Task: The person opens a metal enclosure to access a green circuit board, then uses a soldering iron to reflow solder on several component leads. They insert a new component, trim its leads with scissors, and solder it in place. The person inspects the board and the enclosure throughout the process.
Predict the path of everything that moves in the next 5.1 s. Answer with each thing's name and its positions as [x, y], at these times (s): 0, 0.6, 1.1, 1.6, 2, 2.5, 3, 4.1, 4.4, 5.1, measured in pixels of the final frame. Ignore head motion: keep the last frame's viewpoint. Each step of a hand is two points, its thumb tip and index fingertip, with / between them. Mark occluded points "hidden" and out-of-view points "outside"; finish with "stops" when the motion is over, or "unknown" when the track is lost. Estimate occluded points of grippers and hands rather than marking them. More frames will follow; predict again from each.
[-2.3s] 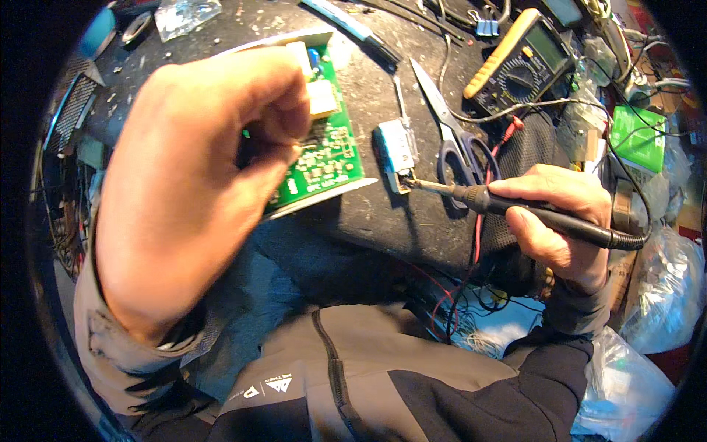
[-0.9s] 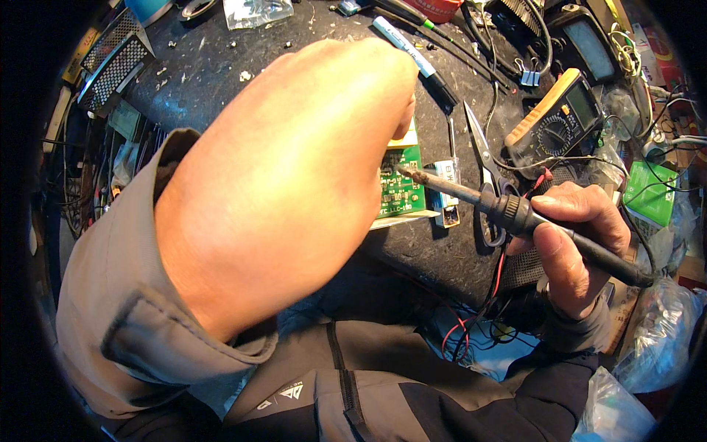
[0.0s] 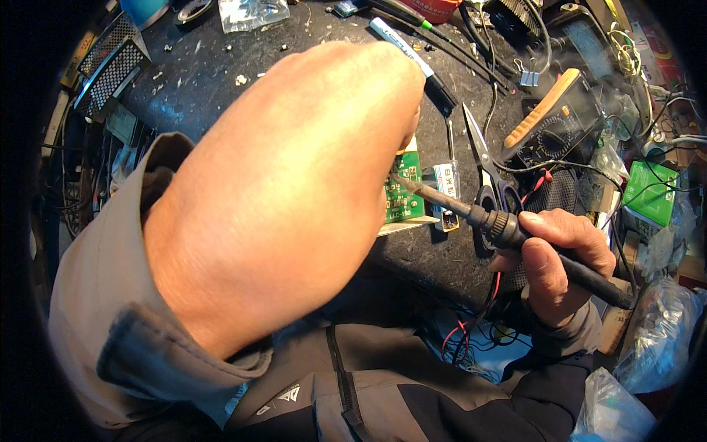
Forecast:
black-handled soldering iron: [511, 232] [503, 240] [491, 251] [493, 253] [497, 252] [497, 253] [494, 255] [487, 252] [488, 252] [497, 250]
left hand: [387, 178]/[418, 147] [385, 173]/[414, 141] [380, 179]/[407, 147] [389, 177]/[417, 146] [390, 173]/[417, 144] [393, 176]/[417, 142] [379, 169]/[405, 143] [380, 182]/[400, 153] [382, 182]/[399, 155] [408, 185]/[432, 162]
right hand: [512, 257]/[520, 218] [497, 265]/[513, 225] [480, 274]/[501, 242] [487, 274]/[502, 240] [487, 276]/[503, 241] [487, 276]/[504, 243] [486, 276]/[501, 244] [482, 272]/[498, 245] [480, 275]/[499, 246] [490, 273]/[505, 240]

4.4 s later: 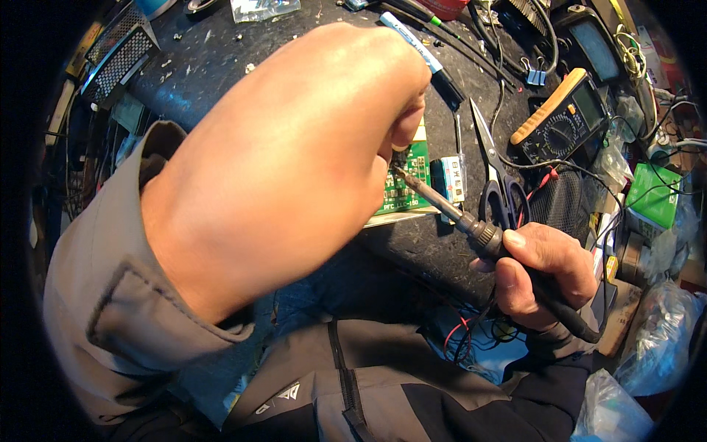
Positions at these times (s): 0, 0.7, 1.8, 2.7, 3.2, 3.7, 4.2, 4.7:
left hand: [393, 168]/[411, 140] [419, 171]/[444, 146] [418, 169]/[434, 135] [398, 163]/[414, 138] [405, 159]/[423, 131] [418, 174]/[434, 138] [429, 176]/[442, 142] [385, 160]/[399, 136]

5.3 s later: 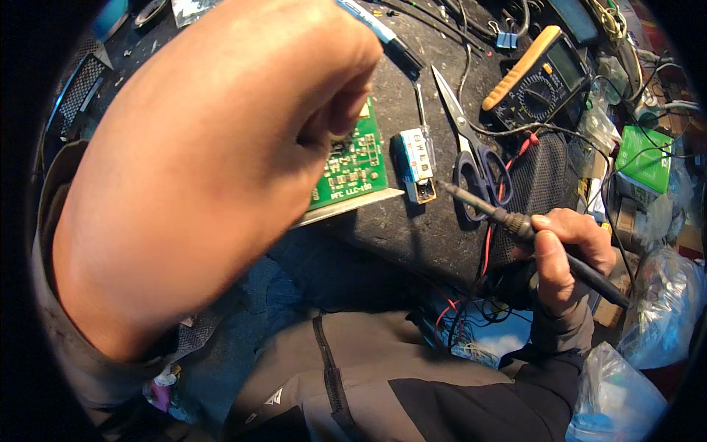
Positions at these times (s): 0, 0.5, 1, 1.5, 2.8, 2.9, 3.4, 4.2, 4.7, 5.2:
black-handled soldering iron: [528, 230] [516, 231] [538, 225] [561, 201] [476, 214] [486, 214] [508, 210] [470, 145] [454, 146] [452, 162]
small blue and white rosin box: [415, 165] [415, 165] [415, 165] [415, 165] [415, 165] [415, 165] [415, 165] [422, 177] [420, 179] [411, 180]
left hand: [301, 155]/[360, 81] [303, 153]/[324, 116] [353, 154]/[356, 108] [348, 141]/[356, 110] [367, 131]/[361, 100] [360, 145]/[363, 114] [346, 152]/[357, 115] [306, 147]/[324, 107] [399, 293]/[393, 271] [394, 275]/[388, 223]
right hand: [534, 238]/[538, 223] [502, 230]/[507, 218] [558, 223]/[557, 216] [592, 249]/[588, 198] [475, 244]/[489, 203] [485, 245]/[500, 200] [510, 244]/[527, 204] [448, 197]/[454, 168] [438, 198]/[437, 168] [442, 205]/[437, 183]

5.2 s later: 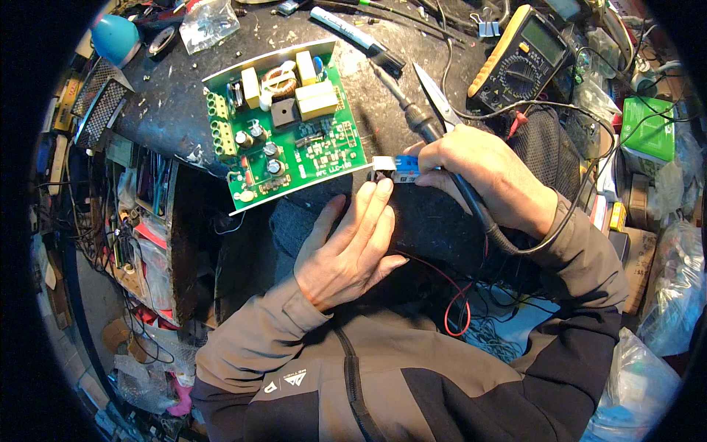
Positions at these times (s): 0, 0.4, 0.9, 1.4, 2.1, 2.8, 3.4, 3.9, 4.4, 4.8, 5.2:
black-handled soldering iron: [436, 146] [453, 129] [453, 112] [542, 88] [561, 107] [559, 115] [598, 11] hidden hidden hidden hidden
green circuit board in metal enclosure: [287, 125] [287, 125] [287, 125] [287, 125] [287, 125] [287, 125] [287, 125] [287, 125] [299, 132] [296, 136] [302, 136]
small blue and white rosin box: [400, 167] [405, 163] [407, 150] stops
left hand: [397, 261]/[386, 210] [403, 262]/[388, 211] [419, 257]/[394, 206] [402, 276]/[388, 249] [289, 208]/[244, 123] [285, 153]/[281, 142] [283, 142]/[257, 90] [287, 224]/[196, 89] [299, 211]/[213, 100] [314, 218]/[210, 111] [315, 212]/[212, 109]
right hand: [431, 187]/[424, 166] [434, 179]/[431, 152] [448, 159]/[435, 137] [569, 156]/[528, 114] [632, 124]/[569, 90] [630, 133]/[567, 97] [627, 26]/[599, 7] unknown

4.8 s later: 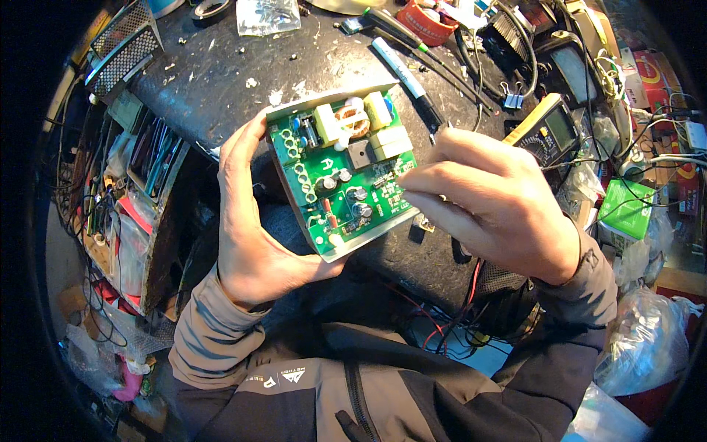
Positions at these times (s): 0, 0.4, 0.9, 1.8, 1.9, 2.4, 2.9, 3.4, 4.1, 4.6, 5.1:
small white and blue tube: [462, 15] [462, 15] [462, 15] [462, 15] [462, 15] [462, 15] [471, 12] [522, 73] [525, 95] [529, 80] [536, 8]
left hand: [338, 248]/[264, 112] [340, 243]/[271, 112] [341, 234]/[270, 112] [344, 247]/[258, 113] [344, 267]/[252, 114] [248, 319]/[154, 219] [246, 288]/[206, 230] [365, 186]/[384, 161] [353, 180]/[356, 167] [356, 182]/[356, 162] [243, 287]/[211, 269]
right hand: [420, 198]/[413, 181] [404, 197]/[388, 182] [405, 195]/[395, 179] [429, 60]/[441, 61] [438, 50]/[451, 52] [466, 10]/outside [476, 15]/[476, 14] [515, 71]/[504, 53] [506, 80]/[498, 68] [506, 83]/[497, 65] [529, 19]/[518, 14]

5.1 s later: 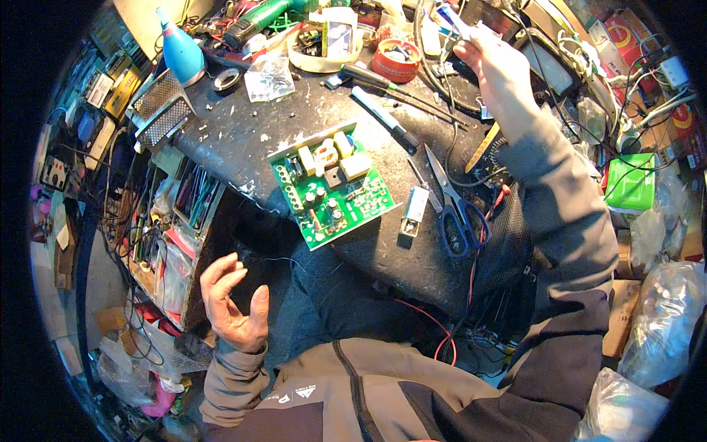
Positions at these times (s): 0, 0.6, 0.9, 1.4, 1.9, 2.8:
green circuit board in metal enclosure: [330, 185] [330, 185] [330, 185] [334, 173] [203, 296] outside
small white and blue tube: [453, 22] [399, 31] hidden hidden hidden hidden
left hand: [264, 287]/[239, 271] [254, 317]/[241, 305] [260, 320]/[246, 308] [267, 356]/[251, 347] [275, 402]/[247, 380] outside
right hand: [472, 32]/[464, 30] [416, 41]/[411, 34] [396, 216]/[339, 113] [387, 200]/[323, 107] [261, 312]/[139, 270] outside

